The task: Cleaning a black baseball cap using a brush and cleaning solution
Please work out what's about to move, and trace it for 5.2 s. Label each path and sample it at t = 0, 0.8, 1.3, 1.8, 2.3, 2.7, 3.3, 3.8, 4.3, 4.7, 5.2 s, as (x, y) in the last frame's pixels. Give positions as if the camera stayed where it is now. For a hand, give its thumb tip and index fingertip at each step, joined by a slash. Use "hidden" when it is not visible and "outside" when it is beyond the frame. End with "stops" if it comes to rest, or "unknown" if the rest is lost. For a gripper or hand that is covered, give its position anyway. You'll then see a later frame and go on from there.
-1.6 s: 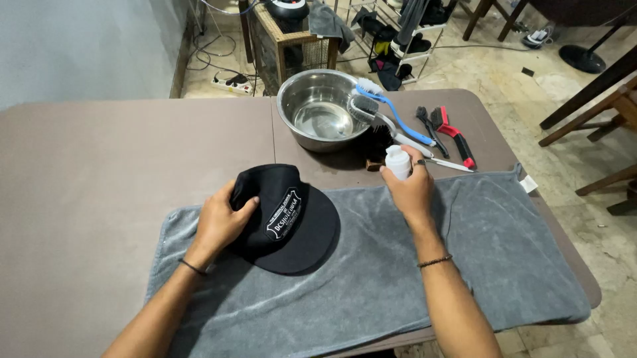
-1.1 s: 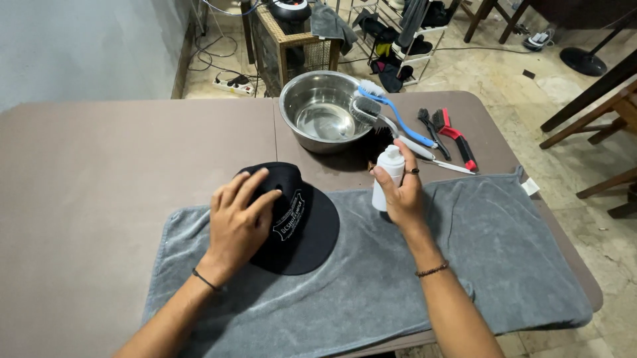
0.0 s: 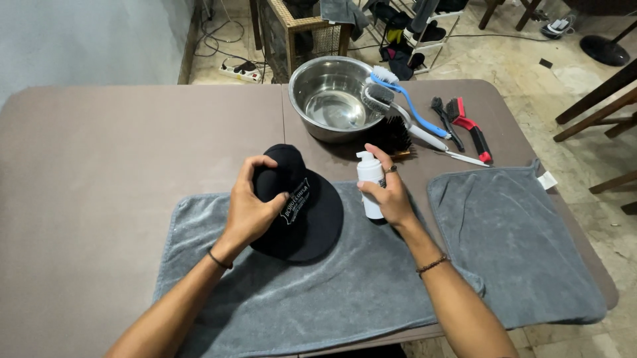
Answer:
white foam pump bottle: (371, 186) (363, 186) (347, 201) (336, 216) (333, 217) (331, 218) (333, 224) (318, 237) (330, 226) (330, 230) (342, 207)
left hand: (286, 192)/(272, 159) (273, 189)/(257, 171) (276, 189)/(262, 168) (276, 189)/(264, 171) (276, 189)/(264, 172) (276, 189)/(265, 172) (275, 189)/(263, 172) (277, 189)/(264, 172) (276, 190)/(265, 172) (277, 190)/(264, 172) (279, 191)/(271, 170)
right hand: (362, 184)/(370, 146) (346, 203)/(350, 161) (341, 215)/(328, 183) (339, 226)/(314, 204) (336, 230)/(308, 210) (337, 230)/(309, 213) (337, 234)/(309, 211) (324, 253)/(296, 237) (338, 239)/(306, 213) (336, 243)/(313, 225) (338, 222)/(323, 188)

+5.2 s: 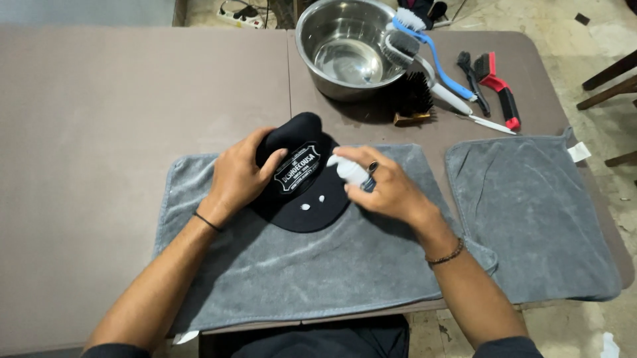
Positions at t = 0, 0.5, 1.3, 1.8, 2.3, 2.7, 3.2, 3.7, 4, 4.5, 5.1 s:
black baseball cap: (298, 174) (291, 186) (291, 186) (289, 186) (290, 181) (285, 166) (284, 166) (284, 166) (285, 166) (286, 166) (293, 179)
white foam pump bottle: (353, 173) (357, 173) (349, 180) (348, 196) (354, 185) (319, 208) (319, 211) (324, 203) (317, 210) (362, 167) (438, 129)
left hand: (284, 153)/(275, 129) (275, 158)/(272, 138) (273, 156)/(264, 145) (271, 156)/(264, 144) (270, 150)/(263, 141) (260, 152)/(246, 143) (258, 154)/(246, 145) (258, 153)/(247, 145) (258, 154)/(247, 146) (258, 151)/(250, 144) (268, 160)/(268, 142)
right hand: (348, 189)/(333, 151) (362, 187)/(339, 152) (355, 191)/(334, 168) (351, 207)/(332, 189) (356, 199)/(334, 174) (323, 226)/(296, 198) (322, 227)/(303, 210) (328, 219)/(297, 191) (323, 225)/(294, 204) (351, 188)/(357, 126) (420, 123)/(460, 85)

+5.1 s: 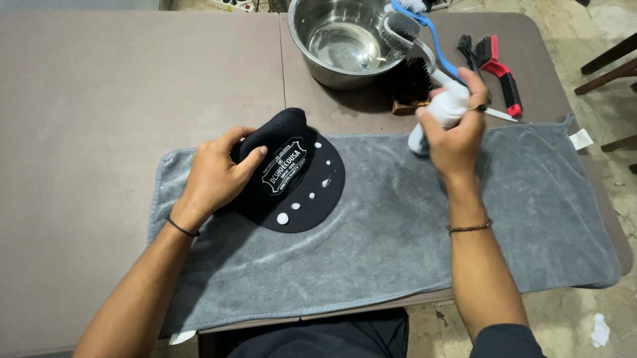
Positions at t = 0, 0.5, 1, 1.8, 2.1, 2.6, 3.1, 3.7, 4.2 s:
white foam pump bottle: (439, 117) (333, 191) (333, 191) (345, 201) (334, 220) (340, 205) (439, 121) (462, 111) (452, 101)
right hand: (420, 111)/(463, 71) (339, 204)/(310, 171) (341, 206)/(313, 180) (351, 218)/(322, 191) (341, 232)/(310, 213) (351, 222)/(324, 201) (428, 121)/(456, 71) (452, 108)/(488, 74) (440, 105)/(485, 67)

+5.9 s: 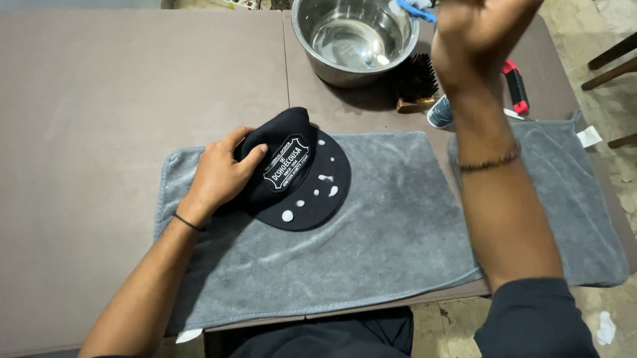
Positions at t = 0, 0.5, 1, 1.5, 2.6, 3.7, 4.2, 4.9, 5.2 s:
white long-handled brush with grey bristles: hidden (401, 107) (407, 107) (392, 43) (370, 46) hidden (398, 50) (359, 175) (367, 177)
left hand: (264, 148)/(262, 134) (266, 154)/(261, 115) (301, 160)/(290, 119) (300, 156)/(287, 120) (297, 156)/(285, 120) (297, 155)/(287, 119) (298, 152)/(286, 122) (300, 152)/(273, 146) (300, 152)/(272, 148)
right hand: outside (372, 114)/(384, 57) (381, 115)/(391, 122) (376, 40)/(381, 19) (371, 47)/(376, 47) outside (383, 43)/(386, 38) (368, 186)/(360, 169) (390, 203)/(382, 173)

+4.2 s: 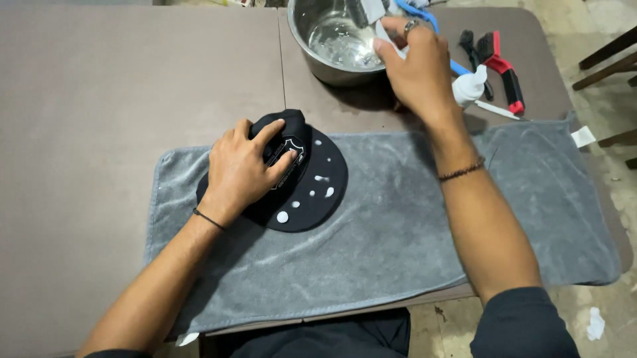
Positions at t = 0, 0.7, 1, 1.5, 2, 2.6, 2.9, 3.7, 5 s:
black baseball cap: (284, 172) (283, 181) (281, 181) (289, 196) stops
white long-handled brush with grey bristles: (393, 48) (354, 175) (362, 177) (407, 192) (352, 185) (348, 172) (376, 199) (352, 205) (350, 194)
left hand: (292, 152)/(280, 122) (294, 152)/(267, 147) (295, 152)/(266, 148) (305, 161)/(271, 160) (300, 173)/(285, 174) (295, 175)/(303, 155) (297, 174)/(297, 158) stops
right hand: (379, 41)/(381, 35) (364, 187)/(356, 169) (387, 203)/(379, 173) (445, 237)/(441, 207) (369, 223)/(366, 199) (372, 195)/(360, 176) (410, 232)/(407, 202) (370, 242)/(365, 213) (368, 241)/(362, 208)

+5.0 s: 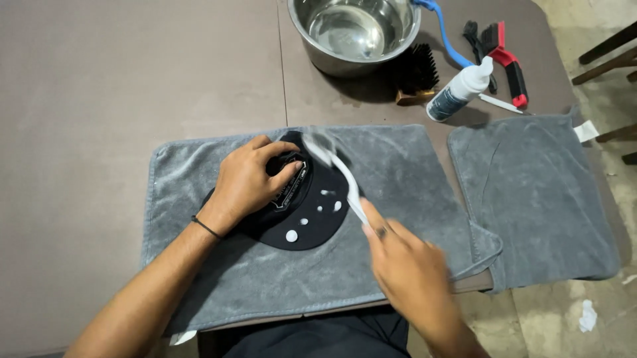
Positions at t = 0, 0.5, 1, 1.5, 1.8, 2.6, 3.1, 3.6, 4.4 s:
white long-handled brush with grey bristles: (351, 187) (373, 224) (360, 200) (354, 209) (342, 184) (345, 180) (349, 179) (343, 173) (346, 182)
right hand: (369, 235)/(364, 201) (399, 270)/(391, 248) (381, 247)/(374, 211) (373, 266)/(367, 230) (352, 228)/(365, 240) (366, 224)/(364, 191) (378, 220)/(371, 189) (357, 209)/(359, 178) (368, 219)/(363, 187)

